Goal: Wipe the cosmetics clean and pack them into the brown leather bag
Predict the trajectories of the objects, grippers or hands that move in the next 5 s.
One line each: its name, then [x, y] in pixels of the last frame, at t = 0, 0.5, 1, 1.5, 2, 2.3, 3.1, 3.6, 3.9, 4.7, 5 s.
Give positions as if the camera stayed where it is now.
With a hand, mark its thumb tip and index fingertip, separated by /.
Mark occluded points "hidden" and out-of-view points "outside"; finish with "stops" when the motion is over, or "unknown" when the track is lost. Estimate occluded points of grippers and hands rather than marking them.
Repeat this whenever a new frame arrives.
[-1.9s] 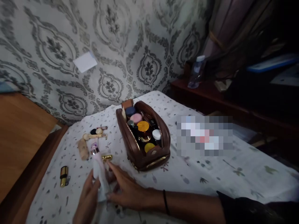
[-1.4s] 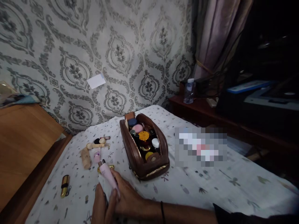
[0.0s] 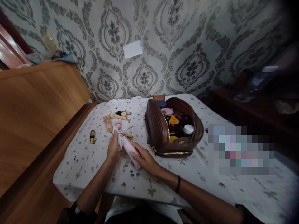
pink tube with silver cap: [130, 150] [127, 137] [125, 151] [121, 157] [116, 157] [111, 159] [123, 158] [112, 157] [111, 157] [119, 157] [113, 155]
white wipe: [120, 141] [128, 152] [117, 143] [113, 142] [106, 156] [99, 145] hidden hidden [96, 157] [97, 155] [98, 153]
left hand: [117, 129]/[122, 130] [130, 144]/[131, 139] [112, 130]/[122, 131] [113, 135]/[116, 134] [110, 165]/[115, 156] [103, 142]/[98, 149] [119, 150]/[118, 154] [98, 151]/[98, 154] [96, 163]/[96, 151] [109, 162]/[115, 153] [97, 156]/[100, 149]
right hand: [130, 152]/[126, 142] [130, 139]/[130, 132] [120, 151]/[118, 146] [119, 155]/[120, 147] [124, 150]/[124, 144] [124, 160]/[124, 153] [124, 163]/[126, 157] [124, 162]/[125, 156] [125, 160]/[122, 152] [123, 160]/[124, 156] [124, 159]/[122, 153]

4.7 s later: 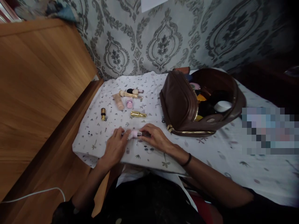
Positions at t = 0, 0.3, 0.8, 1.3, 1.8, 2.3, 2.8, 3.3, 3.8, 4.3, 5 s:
pink tube with silver cap: [133, 134] [127, 132] [129, 130] [132, 130] [129, 126] [135, 128] [133, 127] [130, 126] [126, 125] [130, 125] [130, 118]
white wipe: [111, 131] [112, 130] [113, 124] [124, 125] [117, 123] [131, 125] [125, 124] [116, 123] [140, 129] [114, 121] [115, 115]
left hand: [123, 138]/[129, 130] [112, 132]/[114, 126] [115, 126]/[115, 118] [124, 131]/[126, 122] [116, 124]/[116, 118] [130, 124]/[132, 122] [124, 125]/[126, 120] [116, 125]/[118, 121] [135, 134]/[142, 127] [113, 121]/[113, 114] [116, 113]/[114, 107]
right hand: [138, 137]/[138, 134] [139, 136]/[136, 131] [141, 135]/[137, 130] [140, 134]/[138, 131] [141, 131]/[138, 129] [141, 133]/[138, 129] [142, 132]/[138, 128] [142, 133]/[139, 128] [143, 129]/[140, 127] [141, 127]/[142, 130] [144, 126]/[144, 129]

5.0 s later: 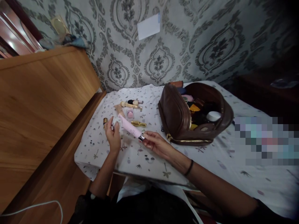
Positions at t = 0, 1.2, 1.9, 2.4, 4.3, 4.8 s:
pink tube with silver cap: [130, 128] [144, 124] [278, 147] hidden [199, 112] [199, 112]
white wipe: [117, 124] [135, 136] [182, 141] [166, 134] [159, 132] [128, 105]
left hand: [118, 122]/[116, 117] [143, 138]/[141, 131] [187, 143]/[193, 135] [172, 134]/[173, 133] [162, 131]/[160, 134] [127, 106]/[130, 103]
right hand: [143, 135]/[143, 138] [151, 144]/[151, 127] outside unknown

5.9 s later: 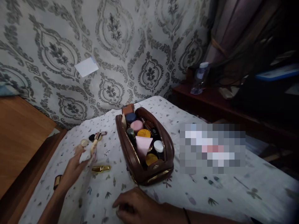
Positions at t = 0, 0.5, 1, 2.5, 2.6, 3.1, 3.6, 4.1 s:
white wipe: [85, 156] [114, 213] [102, 193] [103, 202] [109, 200] [138, 190] [134, 190] [132, 191]
slim beige tube: [94, 146] [120, 188] [119, 210] [131, 217] hidden hidden hidden hidden
slim beige tube: [96, 143] [121, 182] hidden [113, 199] [115, 196] hidden hidden hidden
left hand: [90, 158]/[89, 153] [111, 216]/[116, 198] [109, 192]/[109, 183] [111, 198]/[114, 187] [117, 199]/[119, 184] [127, 179]/[133, 180] [124, 178]/[131, 181] [123, 180]/[131, 181]
right hand: [119, 214]/[112, 207] [115, 199]/[111, 200] [120, 220]/[124, 223] [128, 216]/[130, 219] [137, 193]/[137, 200] [138, 139]/[141, 145] [138, 139]/[142, 144] [129, 140]/[128, 138]

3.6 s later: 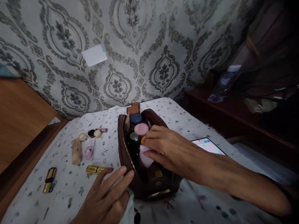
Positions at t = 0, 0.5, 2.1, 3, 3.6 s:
white wipe: [129, 210] [127, 211] [127, 215] [128, 213] [113, 219]
left hand: [120, 192]/[128, 196] [118, 196]/[128, 196] [118, 201]/[128, 200] [117, 201]/[129, 198] [120, 219]/[125, 194]
right hand: [143, 149]/[146, 155] [132, 146]/[130, 143] [140, 150]/[147, 156] [129, 144]/[133, 148] [124, 212]/[119, 200]

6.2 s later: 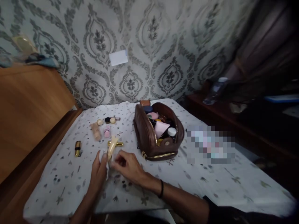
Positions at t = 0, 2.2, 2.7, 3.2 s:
white wipe: [104, 157] [159, 126] [158, 123] [157, 121]
slim beige tube: [112, 148] [168, 117] hidden hidden
left hand: [107, 153]/[109, 155] [162, 113]/[158, 120] unknown
right hand: [112, 164]/[116, 163] [167, 118]/[165, 121] [159, 126]/[161, 131] [161, 127]/[164, 130]

